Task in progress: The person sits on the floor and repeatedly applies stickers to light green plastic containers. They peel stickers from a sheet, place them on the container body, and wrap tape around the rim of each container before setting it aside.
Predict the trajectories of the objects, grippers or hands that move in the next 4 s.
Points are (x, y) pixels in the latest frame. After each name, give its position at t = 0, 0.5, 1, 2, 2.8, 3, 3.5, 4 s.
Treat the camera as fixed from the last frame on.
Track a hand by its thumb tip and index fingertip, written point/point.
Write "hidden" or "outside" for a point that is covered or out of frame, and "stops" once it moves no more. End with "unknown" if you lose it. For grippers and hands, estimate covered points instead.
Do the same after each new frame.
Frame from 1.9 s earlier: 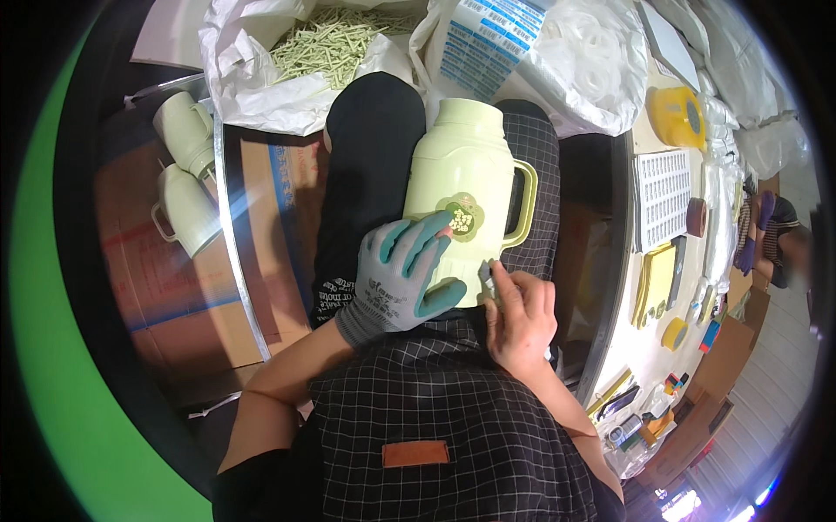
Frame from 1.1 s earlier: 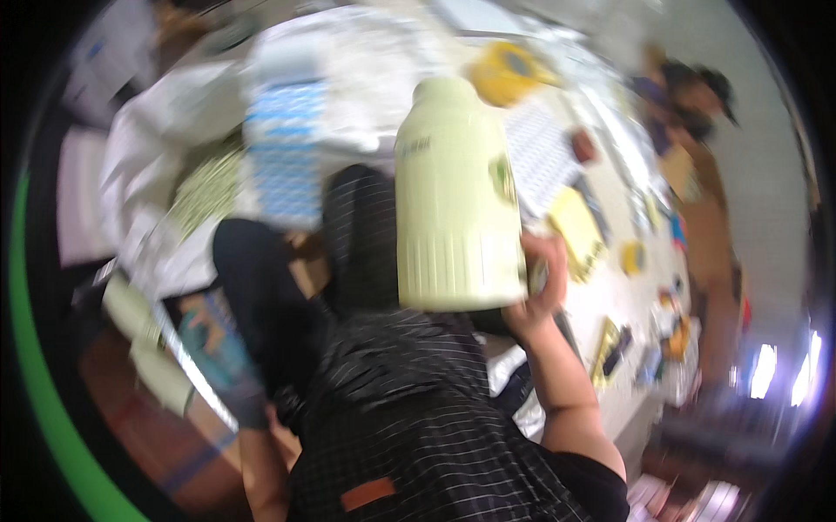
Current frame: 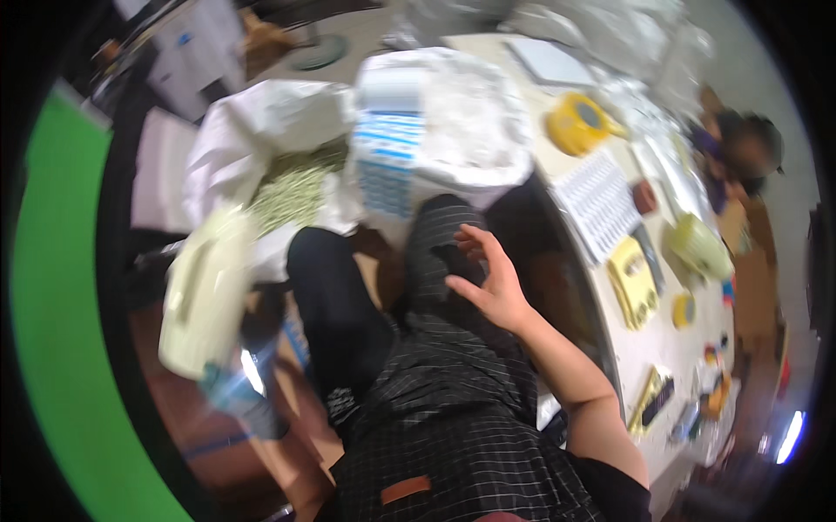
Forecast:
light green plastic jug: (206, 294) (398, 313) (372, 313) (380, 304) (389, 285) (392, 286) (400, 293) (421, 336)
light green plastic stick: hidden (420, 306) (413, 352) hidden hidden hidden hidden hidden
left hand: (217, 364)/(204, 358) (339, 256)/(323, 232) (401, 359)/(387, 342) (418, 331)/(366, 274) (402, 314)/(388, 286) (399, 308)/(392, 283) (394, 297)/(388, 275) (390, 226)/(382, 201)
right hand: (444, 289)/(464, 225) (389, 358)/(421, 266) (377, 346)/(385, 287) (463, 140)/(469, 137) (413, 338)/(410, 314) (411, 334)/(414, 313) (404, 339)/(418, 314) (491, 366)/(492, 306)

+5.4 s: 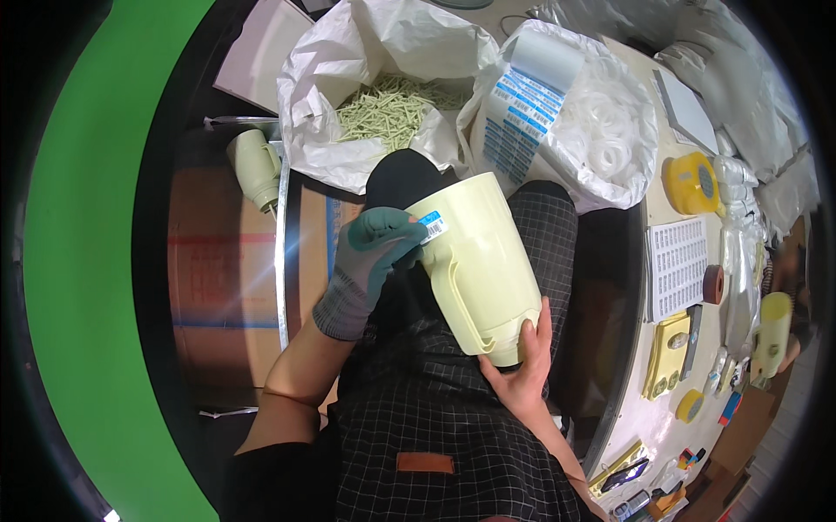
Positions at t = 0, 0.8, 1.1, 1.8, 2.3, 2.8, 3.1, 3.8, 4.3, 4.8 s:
light green plastic jug: (478, 268) (473, 268) (479, 274) (488, 245) (488, 245) (488, 245) (488, 245) (478, 266) stops
small wrapped knife: (678, 341) (678, 341) (676, 342) (696, 249) (698, 243) (689, 243) (656, 251) (525, 280) (528, 282) (535, 277)
small black-text logo sticker: hidden hidden hidden hidden hidden hidden (538, 254) (494, 264) stops
left hand: (418, 232)/(412, 224) (479, 324)/(488, 285) (496, 303)/(510, 281) (619, 320)/(651, 293) (618, 321)/(650, 295) (605, 350)/(615, 320) (537, 370)/(556, 345) (474, 320)/(479, 293) (477, 317)/(486, 285) (465, 270)/(472, 240)
right hand: (484, 351)/(528, 317) (500, 219)/(516, 196) (681, 330)/(686, 347) (687, 248)/(692, 253) (690, 242)/(695, 244) (683, 244)/(688, 229) (539, 284)/(544, 260) (507, 288)/(504, 265) (510, 288)/(507, 265) (518, 285)/(532, 259)

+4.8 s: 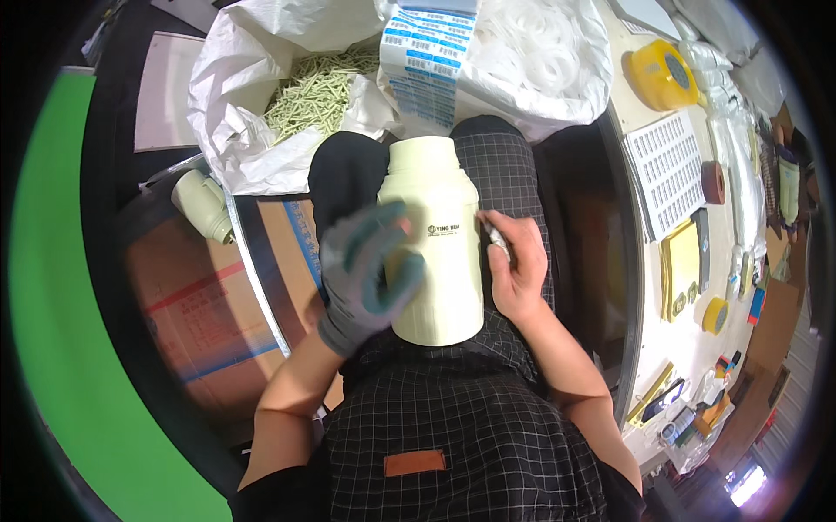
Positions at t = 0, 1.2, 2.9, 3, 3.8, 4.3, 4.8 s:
light green plastic jug: (431, 241) (424, 213) (429, 237) (428, 237) (424, 240) (603, 202) (753, 241)
small wrapped knife: (495, 236) (674, 309) (480, 279) (479, 280) (475, 286) hidden hidden
green flower-shaped sticker: hidden (668, 297) (438, 248) (438, 249) (431, 256) (633, 198) hidden
left hand: (412, 254)/(404, 223) (636, 317)/(666, 297) (444, 314)/(415, 280) (444, 314)/(415, 280) (435, 316)/(416, 274) (412, 321)/(408, 279) (292, 236)/(271, 232)
right hand: (485, 245)/(489, 214) (669, 311)/(676, 307) (467, 288)/(447, 265) (466, 290)/(445, 266) (468, 301)/(463, 262) (608, 262)/(626, 240) (724, 212)/(735, 214)

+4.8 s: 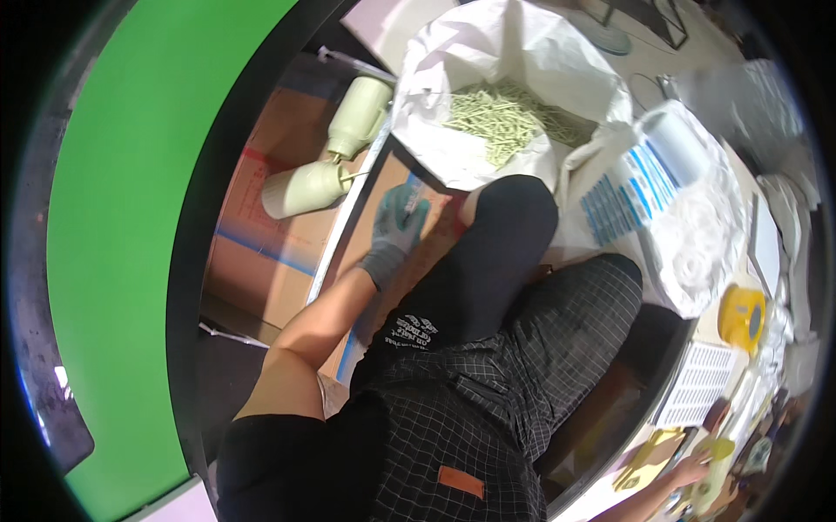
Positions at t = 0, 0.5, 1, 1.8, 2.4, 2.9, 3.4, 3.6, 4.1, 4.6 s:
light green plastic jug: (712, 476) (692, 484) stops
light green plastic jug: (304, 189) (306, 192) (539, 204) (538, 268) (555, 309) (563, 312) (557, 303) (561, 301) (564, 320) (533, 350)
translucent white plastic ring: hidden hidden hidden hidden (688, 285) (589, 296) hidden hidden hidden hidden
light green plastic stick: (355, 175) (424, 226) (504, 291) (495, 280) hidden hidden hidden hidden hidden hidden
left hand: (426, 209)/(412, 190) (342, 181)/(329, 154) (501, 299)/(527, 245) (531, 310)/(539, 263) (539, 349)/(564, 273) (546, 350)/(575, 307) (534, 338)/(558, 297) (541, 325)/(566, 293) (551, 304)/(566, 275) (590, 280)/(604, 243)
right hand: (707, 443)/(713, 450) (713, 387)/(736, 390) (503, 265)/(595, 214) (507, 286)/(557, 250) (688, 275)/(698, 281) (572, 331)/(590, 326) (522, 356)/(548, 336) (524, 349)/(553, 336) (522, 353)/(558, 348) (544, 424)/(587, 387)

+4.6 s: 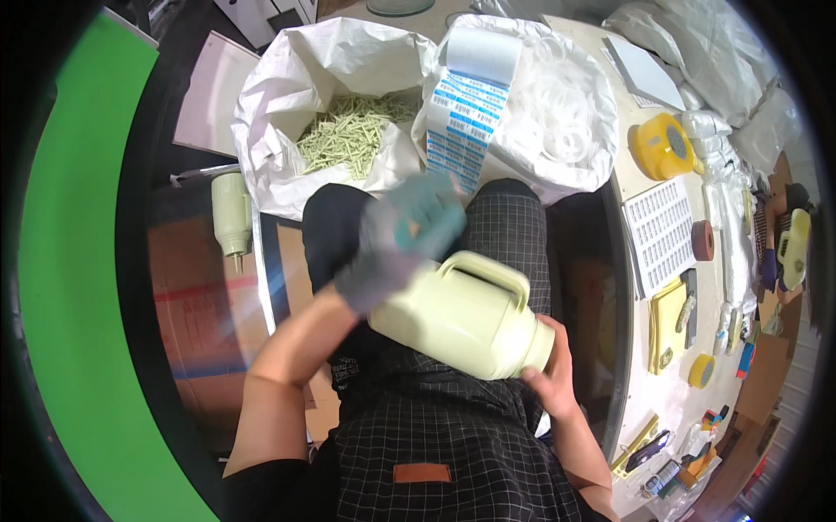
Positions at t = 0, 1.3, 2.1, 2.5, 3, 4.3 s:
light green plastic jug: (460, 320) (461, 273) (434, 293) (397, 282) (385, 282) (385, 282)
small wrapped knife: (686, 312) (686, 312) (686, 312) (686, 312) (689, 258) hidden
left hand: (456, 231)/(448, 190) (369, 255)/(371, 250) (379, 339)/(383, 314) (440, 326)/(444, 289) (611, 301)/(635, 263) (609, 298)/(626, 268)
right hand: (515, 374)/(537, 316) (483, 363)/(526, 296) (490, 252)/(502, 222) (611, 256)/(615, 249) (680, 269)/(688, 256) (680, 204)/(686, 189)

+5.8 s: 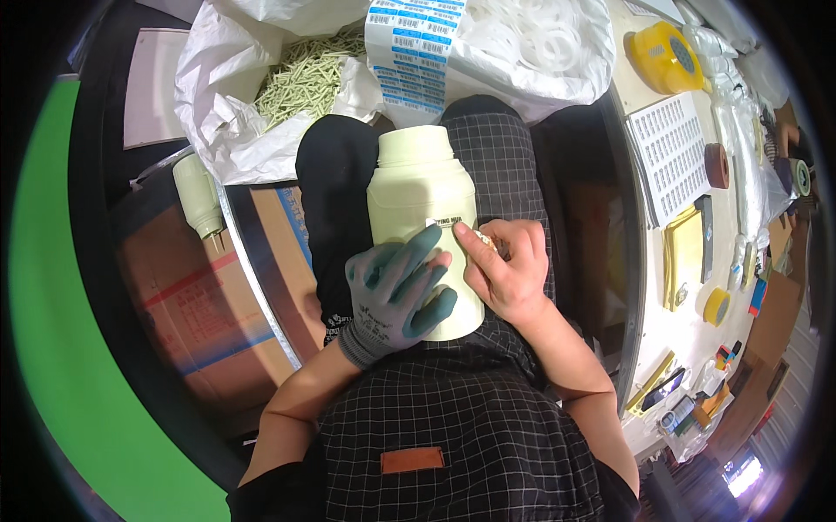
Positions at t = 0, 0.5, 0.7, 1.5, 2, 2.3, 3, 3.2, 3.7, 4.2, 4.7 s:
light green plastic jug: (423, 228) (420, 228) (426, 235) (445, 205) (445, 205) (445, 205) (445, 205) (445, 205) (422, 229) (422, 229) (458, 229)
small wrapped knife: (485, 240) (467, 255) (498, 243) (691, 308) (696, 307) (697, 309) (692, 301) (634, 262) (445, 227) (454, 187) (504, 365)
green flower-shaped sticker: (684, 293) (684, 293) (684, 293) (684, 293) (684, 293) (682, 296) (667, 301) (583, 270) (417, 252) (418, 245) (448, 226)
left hand: (447, 289)/(443, 255) (435, 284)/(433, 248) (393, 210)/(383, 165) (385, 102)/(384, 70) (669, 283)/(681, 269) (664, 285)/(676, 269) (594, 335)/(607, 323) (536, 351)/(549, 324) (433, 304)/(402, 268) (432, 309)/(426, 266) (408, 330)/(415, 328)
right hand: (476, 255)/(455, 224) (473, 249)/(463, 217) (481, 243)/(480, 213) (683, 303)/(682, 298) (681, 290)/(682, 296) (679, 289)/(681, 298) (653, 281)/(663, 285) (577, 240)/(596, 242) (433, 223)/(473, 213) (457, 192)/(497, 168) (480, 331)/(489, 307)

